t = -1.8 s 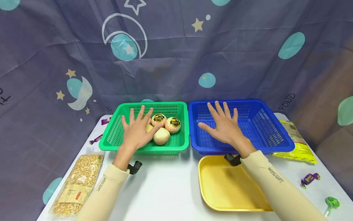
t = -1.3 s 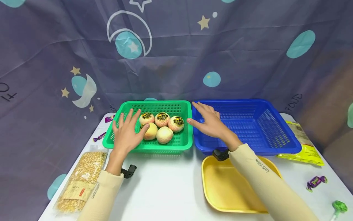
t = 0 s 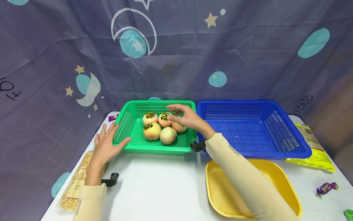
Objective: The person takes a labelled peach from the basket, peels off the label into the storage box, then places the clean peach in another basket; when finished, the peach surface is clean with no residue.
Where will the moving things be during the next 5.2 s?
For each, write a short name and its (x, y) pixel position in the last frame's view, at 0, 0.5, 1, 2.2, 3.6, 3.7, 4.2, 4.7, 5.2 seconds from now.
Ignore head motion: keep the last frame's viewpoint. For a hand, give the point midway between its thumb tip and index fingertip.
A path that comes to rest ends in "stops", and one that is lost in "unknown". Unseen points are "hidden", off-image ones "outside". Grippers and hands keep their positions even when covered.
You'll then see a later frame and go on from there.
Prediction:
pale yellow and red peach: (168, 136) (168, 136) (168, 136) (170, 141) (187, 145) (190, 151) (194, 173) (185, 180) (184, 180)
right hand: (171, 112) (168, 116) (167, 123) (171, 142) (189, 145) (192, 151) (194, 175) (186, 181) (188, 179)

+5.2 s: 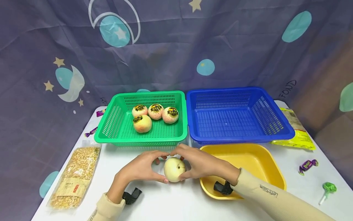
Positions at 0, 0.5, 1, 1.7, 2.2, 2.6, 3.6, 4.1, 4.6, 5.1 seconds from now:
black and yellow sticker label: hidden hidden (184, 166) (177, 167) (178, 168) (178, 167) (199, 162) (212, 165) (211, 166) (209, 167)
left hand: (174, 169) (185, 173) (183, 170) (179, 171) stops
right hand: (179, 168) (189, 163) (189, 160) (185, 163) (186, 163) (184, 163) (206, 157) (218, 164) stops

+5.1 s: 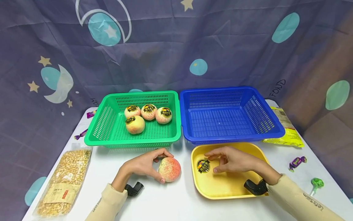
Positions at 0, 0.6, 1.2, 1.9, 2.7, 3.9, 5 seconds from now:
pale yellow and red peach: (170, 169) (170, 171) (170, 173) (175, 160) (205, 106) (228, 116) (229, 121)
left hand: (173, 171) (174, 172) (174, 172) (180, 157) (209, 100) (234, 114) (234, 116)
right hand: (215, 165) (228, 157) (260, 123) (274, 122) stops

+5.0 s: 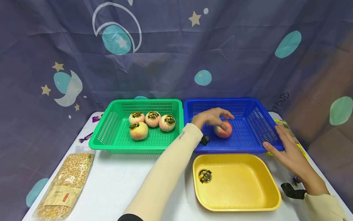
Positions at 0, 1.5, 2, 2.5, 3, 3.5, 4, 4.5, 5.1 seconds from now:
left hand: (237, 125) (129, 121) (113, 131) stops
right hand: (277, 134) (278, 133) (274, 128) (266, 125) (226, 119) (180, 110) (155, 112) (141, 120) (140, 126)

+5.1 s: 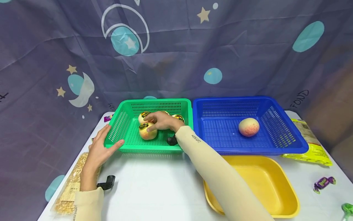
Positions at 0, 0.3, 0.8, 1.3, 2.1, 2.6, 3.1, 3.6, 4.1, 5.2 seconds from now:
yellow peach: (148, 131) (148, 132) (148, 132) (150, 132) (155, 125) (177, 141) (181, 163) (182, 174) (183, 179) (184, 178)
black and yellow sticker label: (143, 126) (144, 127) (144, 128) (145, 127) (150, 121) (173, 136) (177, 158) (178, 170) (179, 175) (182, 174)
right hand: (149, 126) (149, 128) (150, 131) (152, 130) (158, 125) (181, 140) (186, 164) (185, 175) (188, 179) (190, 174)

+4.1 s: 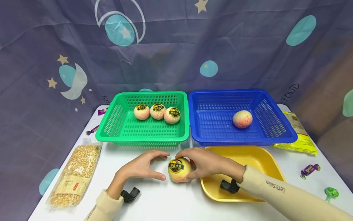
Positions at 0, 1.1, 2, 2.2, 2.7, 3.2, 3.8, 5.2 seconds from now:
black and yellow sticker label: (176, 166) (180, 165) (184, 169) (185, 168) (202, 158) (224, 165) (229, 166) (229, 168)
left hand: (173, 166) (182, 172) (182, 173) (182, 172) (181, 172) (181, 172) stops
right hand: (185, 170) (187, 165) (184, 166) (187, 163) (205, 152) (228, 164) (235, 165) (276, 133)

